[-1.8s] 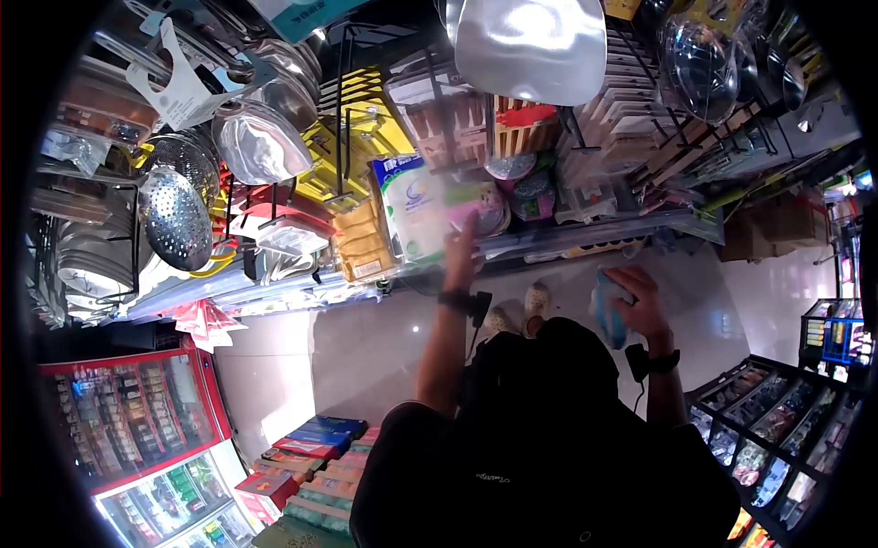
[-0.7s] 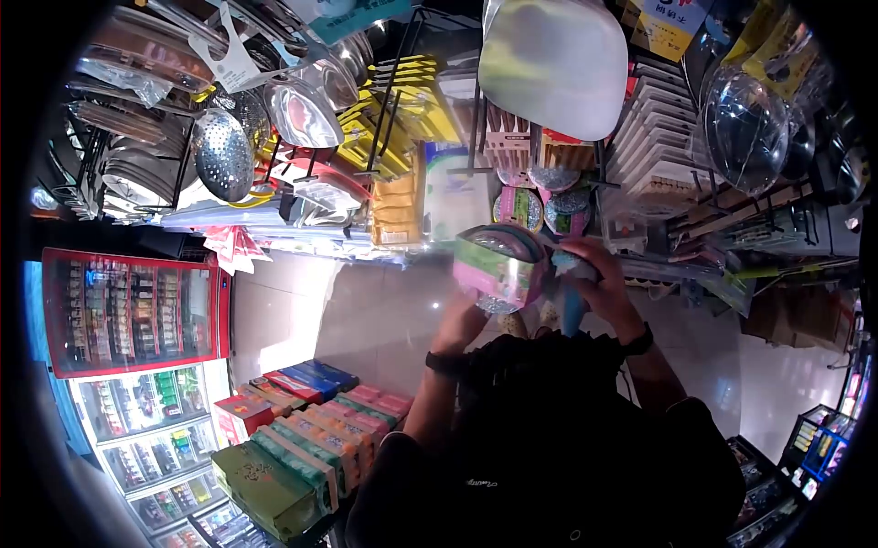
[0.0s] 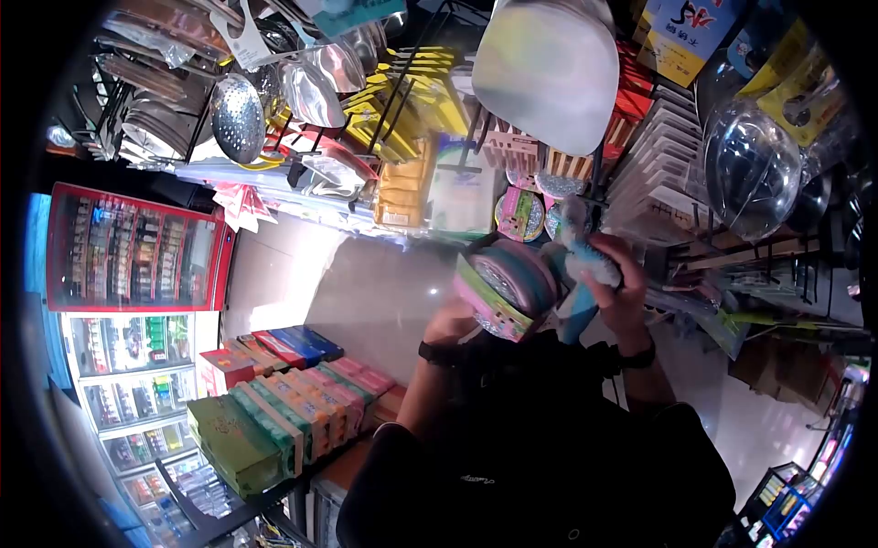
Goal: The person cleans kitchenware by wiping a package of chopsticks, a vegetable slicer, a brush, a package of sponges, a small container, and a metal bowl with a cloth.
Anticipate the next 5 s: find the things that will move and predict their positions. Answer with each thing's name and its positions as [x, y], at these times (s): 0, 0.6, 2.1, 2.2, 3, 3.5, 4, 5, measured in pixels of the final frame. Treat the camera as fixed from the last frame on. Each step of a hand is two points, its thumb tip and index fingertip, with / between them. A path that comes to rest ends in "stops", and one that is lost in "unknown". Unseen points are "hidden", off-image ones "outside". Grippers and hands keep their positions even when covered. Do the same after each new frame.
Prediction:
blue and white striped cloth: [580, 271] [559, 281] [452, 236] [458, 238] [476, 276] [471, 254] [510, 303] [528, 283]
pink and green scrubber sponge pack: [508, 286] [504, 292] [433, 260] [438, 256] [445, 262] [445, 255] [462, 235] [518, 202]
left hand: [466, 303]/[486, 268] [468, 299]/[478, 260] [437, 270]/[441, 237] [438, 265]/[438, 234] [447, 282]/[453, 245] [449, 275]/[451, 238] [442, 238]/[443, 221] [491, 222]/[482, 212]
right hand: [583, 272]/[591, 240] [559, 315]/[551, 297] [456, 280]/[433, 261] [460, 288]/[438, 268] [481, 309]/[463, 279] [470, 288]/[457, 255] [515, 301]/[515, 266] [544, 287]/[556, 269]

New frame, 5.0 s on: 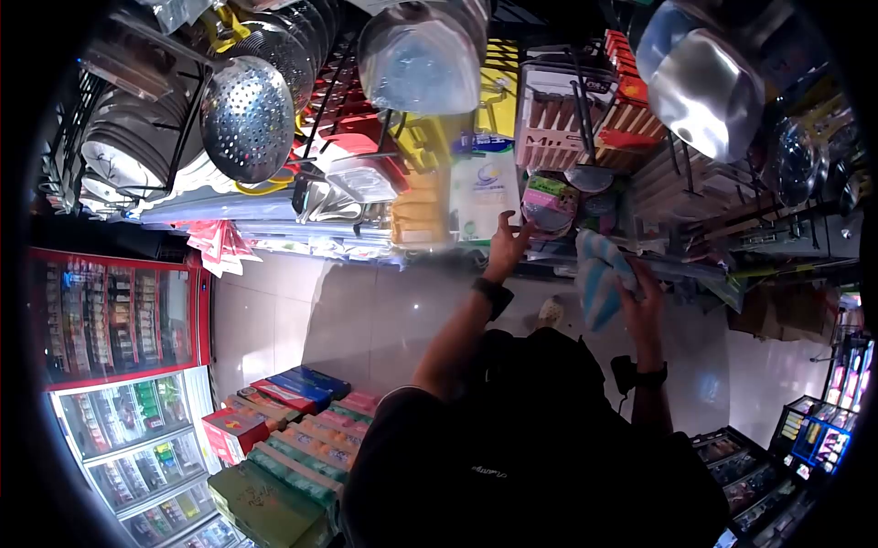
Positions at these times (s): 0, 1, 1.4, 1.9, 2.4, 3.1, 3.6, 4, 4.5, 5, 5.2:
blue and white striped cloth: [601, 278] [466, 277] [468, 262] [481, 246] [466, 232] [370, 262] [304, 272] [271, 284] [285, 301] [303, 308] [280, 293]
vegetable slicer in red and white package: [364, 170] [364, 170] [364, 170] [374, 183] [381, 218] [343, 263] [299, 276] [287, 273] [253, 275] [264, 270] [279, 275]
left hand: [530, 225]/[514, 215] [378, 238]/[366, 225] [375, 198]/[348, 185] [386, 214]/[374, 189] [396, 258]/[387, 233] [347, 307]/[348, 278] [301, 310]/[301, 284] [292, 307]/[285, 288] [261, 307]/[266, 287] [273, 302]/[272, 279] [282, 313]/[290, 283]
right hand: [619, 279]/[625, 260] [481, 274]/[484, 250] [484, 258]/[487, 231] [497, 245]/[494, 219] [487, 231]/[486, 204] [392, 299]/[360, 287] [314, 280]/[295, 258] [285, 308]/[261, 288] [296, 315]/[278, 292] [315, 322]/[297, 297] [292, 322]/[267, 295]

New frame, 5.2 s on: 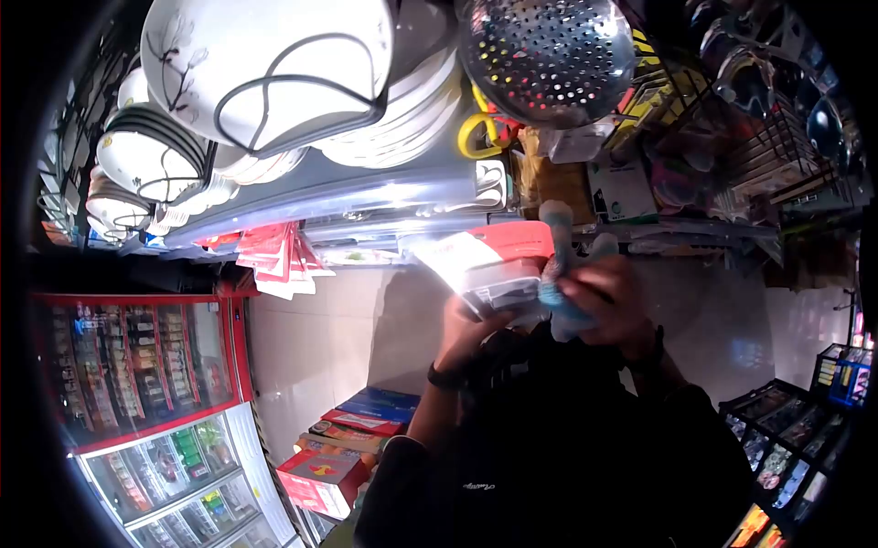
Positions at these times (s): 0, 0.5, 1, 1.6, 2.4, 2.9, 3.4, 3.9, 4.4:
blue and white striped cloth: [562, 281] [581, 281] [624, 265] [640, 262] [647, 243] [651, 240] [649, 246] [628, 252] [550, 269]
vegetable slicer in red and white package: [494, 267] [485, 244] [562, 240] [581, 182] [585, 167] [586, 165] [590, 147] [580, 159] [580, 159]
left hand: [508, 315]/[499, 277] [511, 287]/[499, 257] [550, 281]/[547, 254] [573, 226]/[574, 200] [590, 200]/[578, 178] [591, 194]/[576, 173] [599, 170]/[586, 154] [569, 195]/[549, 170] [469, 244]/[470, 236]
right hand: [568, 316]/[562, 284] [587, 319]/[576, 289] [624, 267]/[622, 231] [642, 267]/[641, 232] [650, 248]/[645, 215] [654, 244]/[646, 213] [655, 250]/[647, 221] [632, 253]/[620, 227] [554, 263]/[535, 243]

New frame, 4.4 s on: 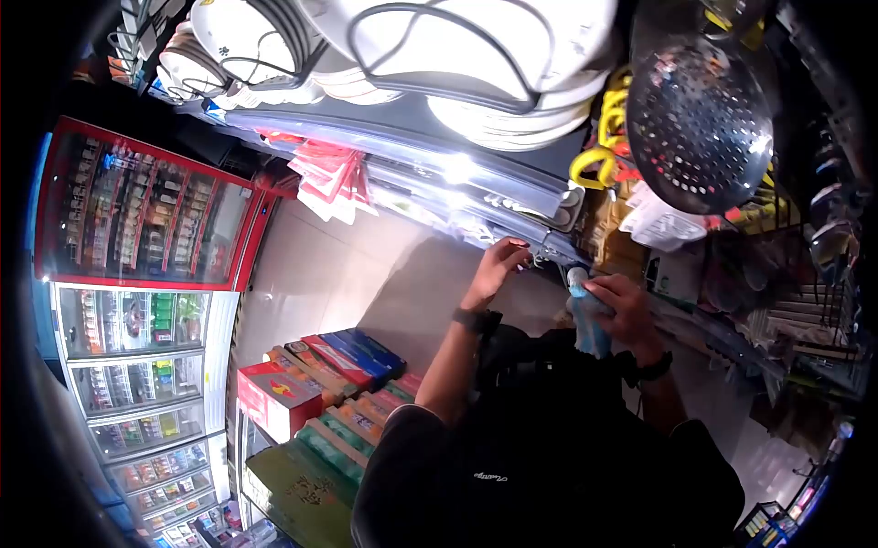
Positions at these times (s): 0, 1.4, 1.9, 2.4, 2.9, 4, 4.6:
blue and white striped cloth: [589, 314] [472, 273] [484, 270] [474, 254] [433, 234] [451, 250] [451, 224]
metal bowl: hidden hidden hidden [416, 205] [398, 233] [393, 227] [400, 260]
left hand: [525, 253]/[528, 245] [423, 167]/[423, 158] [399, 149]/[404, 148] [387, 211]/[401, 199] [369, 227]/[381, 203] [372, 216]/[379, 191] [381, 226]/[407, 219]
right hand: [594, 310]/[587, 284] [482, 276]/[479, 246] [494, 273]/[489, 240] [488, 248]/[488, 222] [427, 230]/[431, 209] [452, 247]/[450, 224] [449, 230]/[449, 210]

